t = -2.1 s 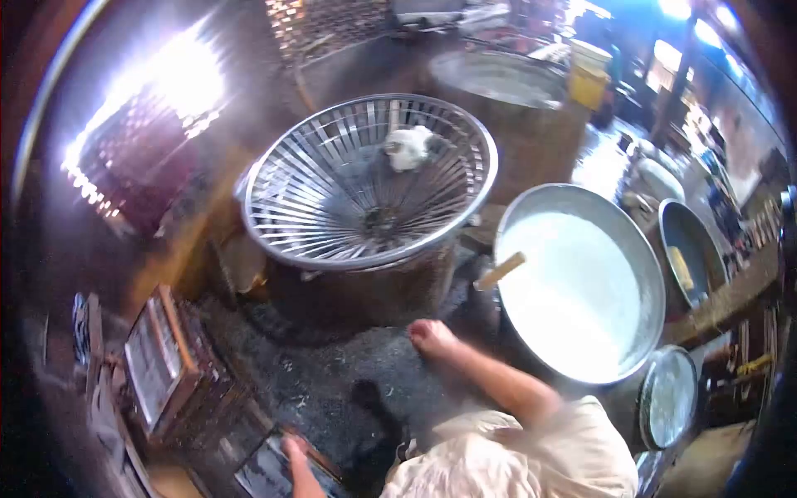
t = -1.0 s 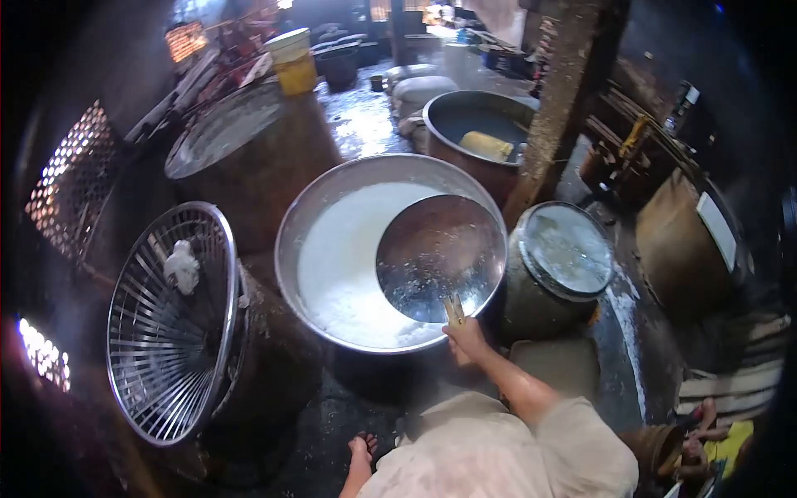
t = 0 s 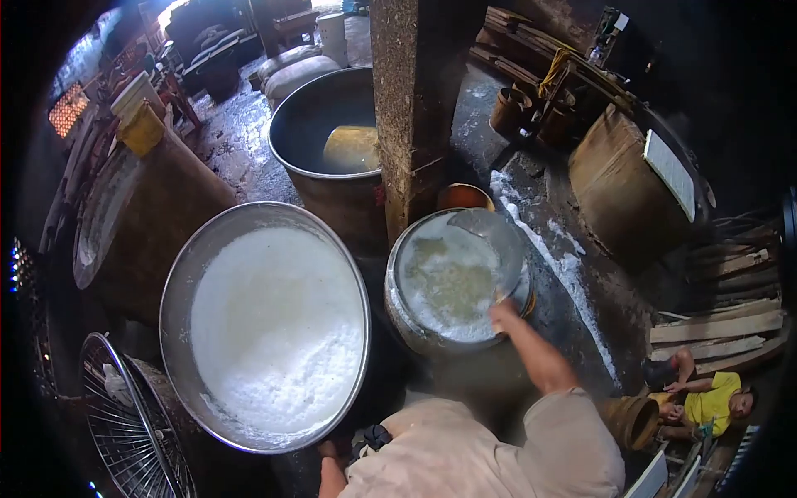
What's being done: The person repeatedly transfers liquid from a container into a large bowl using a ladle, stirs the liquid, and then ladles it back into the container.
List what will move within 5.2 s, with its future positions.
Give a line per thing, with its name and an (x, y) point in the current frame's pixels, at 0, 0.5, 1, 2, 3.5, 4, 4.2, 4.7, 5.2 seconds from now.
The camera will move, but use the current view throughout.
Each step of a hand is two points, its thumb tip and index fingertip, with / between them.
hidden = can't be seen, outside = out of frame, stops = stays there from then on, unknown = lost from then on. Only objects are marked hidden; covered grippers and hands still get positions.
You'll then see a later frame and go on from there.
large metal ladle with wooden handle: (488, 258) (452, 267) (431, 280) (250, 358) (447, 265) (453, 271) (420, 279) (262, 346) (250, 364)
left hand: (326, 432)/(327, 429) (314, 461)/(318, 459) (344, 472)/(351, 476) outside (303, 445)/(308, 443) (342, 473)/(347, 472) (339, 470)/(343, 467) (300, 497)/(302, 493) outside
right hand: (490, 309)/(493, 307) (467, 317)/(467, 317) (479, 325)/(481, 327) (290, 392)/(291, 390) (447, 310)/(450, 310) (481, 321)/(486, 319) (465, 325)/(467, 325) (313, 383)/(315, 382) (286, 394)/(288, 394)

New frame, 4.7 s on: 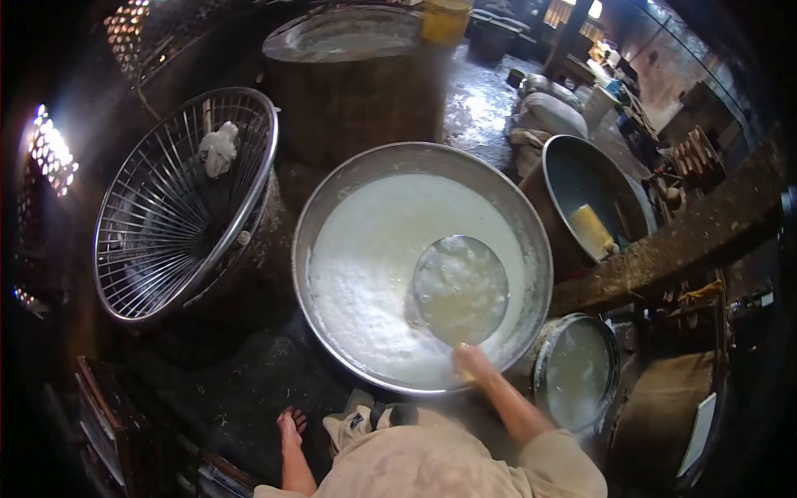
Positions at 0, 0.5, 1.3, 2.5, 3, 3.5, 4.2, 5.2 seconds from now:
large metal ladle with wooden handle: (461, 293) (406, 285) (613, 329) (590, 367) (562, 339) (428, 281) (467, 281) (558, 355)
left hand: (289, 405)/(292, 403) (285, 440)/(287, 437) (323, 358)/(326, 361) (328, 411)/(334, 410) (321, 395)/(324, 392) (274, 422)/(274, 418) (277, 396)/(277, 392) (347, 385)/(349, 383)
right hand: (453, 352)/(455, 352) (395, 331)/(396, 332) (605, 375)/(616, 375) (569, 404)/(571, 405) (555, 393)/(559, 394) (420, 336)/(423, 335) (470, 327)/(473, 326) (536, 382)/(536, 382)

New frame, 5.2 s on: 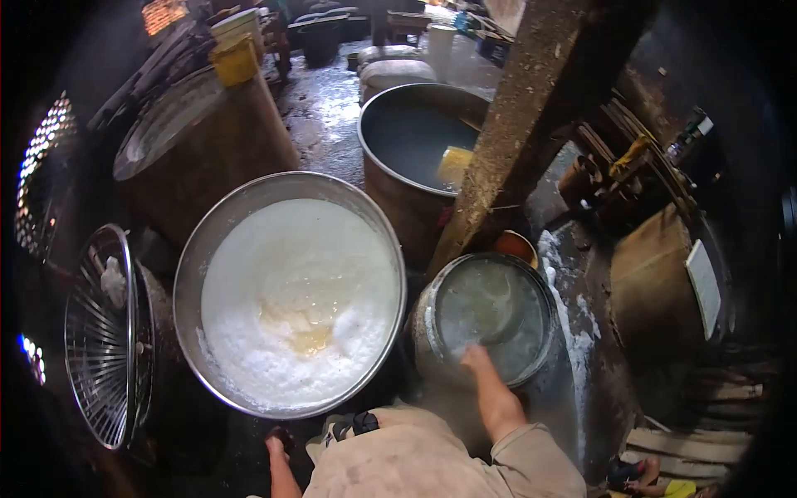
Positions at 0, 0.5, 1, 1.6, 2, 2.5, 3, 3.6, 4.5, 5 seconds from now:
large metal ladle with wooden handle: (477, 305) (488, 306) (473, 306) (279, 314) (272, 322) (352, 256) (522, 297) (476, 305) (469, 312) (288, 319)
left hand: (277, 426)/(279, 423) (272, 454)/(276, 449) (280, 444)/(282, 443) (261, 475)/(265, 474) (266, 488)/(267, 486) (223, 421)/(227, 419) (286, 432)/(290, 432) (274, 447)/(277, 442) (284, 453)/(285, 450) (251, 470)/(253, 466)
right hand: (467, 342)/(467, 342) (484, 349)/(486, 350) (495, 361)/(495, 361) (302, 367)/(301, 370) (292, 364)/(294, 363) (385, 297)/(398, 286) (534, 337)/(544, 333) (463, 344)/(465, 345) (492, 365)/(495, 360) (312, 370)/(314, 373)

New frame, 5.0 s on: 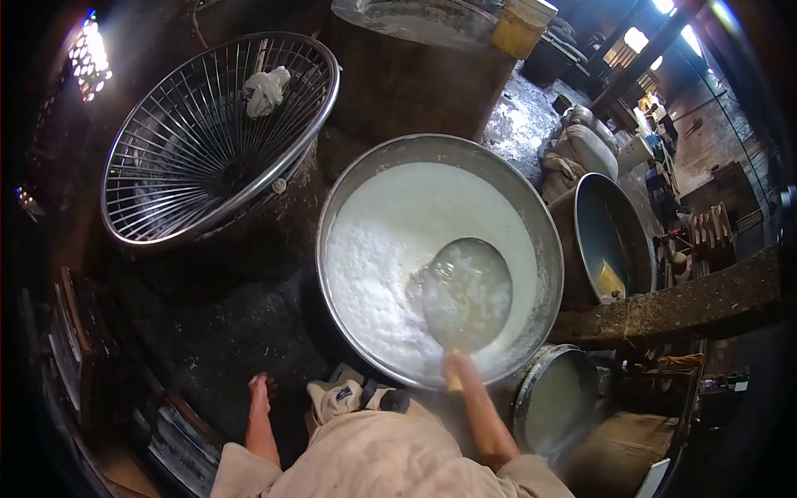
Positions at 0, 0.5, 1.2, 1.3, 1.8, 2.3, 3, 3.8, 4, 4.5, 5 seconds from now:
large metal ladle with wooden handle: (466, 298) (425, 271) (492, 289) (507, 286) (499, 192) (390, 199) (431, 299) (516, 272) (487, 280) (407, 287) (388, 237)
left hand: (264, 373)/(266, 369) (245, 395)/(247, 394) (270, 364)/(272, 361) (276, 366)/(279, 362) (270, 338)/(275, 336) (242, 372)/(247, 373) (260, 289)/(264, 288) (276, 377)/(282, 375) (272, 366)/(275, 364) (266, 317)/(269, 316) (260, 309)/(264, 310)
right hand: (449, 351)/(449, 355) (407, 316)/(407, 316) (490, 329)/(490, 332) (508, 327)/(510, 330) (528, 243)/(543, 221) (412, 219)/(419, 212) (453, 311)/(458, 314) (535, 302)/(541, 294) (509, 311)/(512, 305) (427, 326)/(433, 319) (426, 289)/(435, 273)

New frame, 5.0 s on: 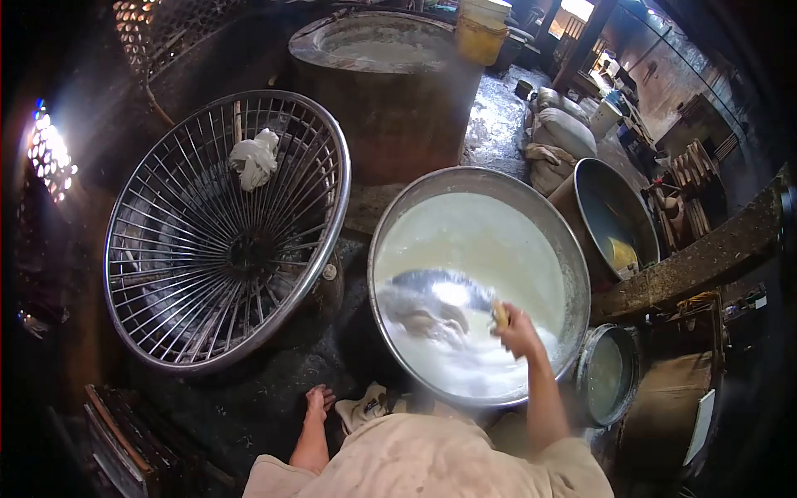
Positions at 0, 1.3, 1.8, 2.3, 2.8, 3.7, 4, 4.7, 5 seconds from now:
large metal ladle with wooden handle: (446, 290) (536, 351) (541, 291) (473, 320) (439, 313) (468, 322) (507, 348) (536, 292) (500, 315)
left hand: (322, 383)/(324, 382) (355, 394)/(363, 394) (349, 431)/(355, 427) (338, 402)/(340, 398) (325, 383)/(328, 379) (328, 398)/(332, 396) (344, 381)/(350, 376) (357, 426)/(364, 422) (349, 418)/(354, 413)
right hand: (495, 328)/(497, 311) (574, 357)/(573, 348) (565, 313)/(566, 305) (500, 342)/(500, 335) (483, 354)/(486, 336) (492, 335)/(495, 330) (534, 361)/(536, 353) (560, 317)/(560, 308) (526, 338)/(526, 331)

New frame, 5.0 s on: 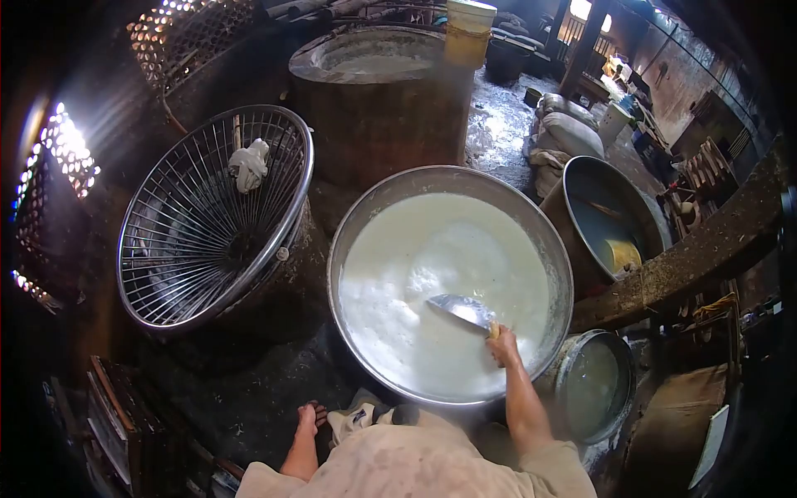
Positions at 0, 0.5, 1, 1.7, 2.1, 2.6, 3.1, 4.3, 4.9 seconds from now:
large metal ladle with wooden handle: (463, 311) (398, 324) (383, 238) (443, 336) (497, 353) (507, 288) (432, 321) (399, 287) (467, 365)
left hand: (311, 402)/(317, 399) (299, 374)/(307, 372) (290, 378)/(294, 378) (303, 372)/(311, 370) (324, 383)/(329, 380) (321, 412)/(329, 410) (308, 371)/(315, 370) (333, 280)/(335, 288) (331, 280)/(333, 289)
right hand: (491, 337)/(492, 330) (430, 361)/(434, 347) (420, 263)/(423, 246) (466, 347)/(470, 345) (541, 363)/(539, 347) (535, 314)/(536, 303) (459, 336)/(462, 343) (426, 306)/(431, 300) (501, 374)/(504, 365)

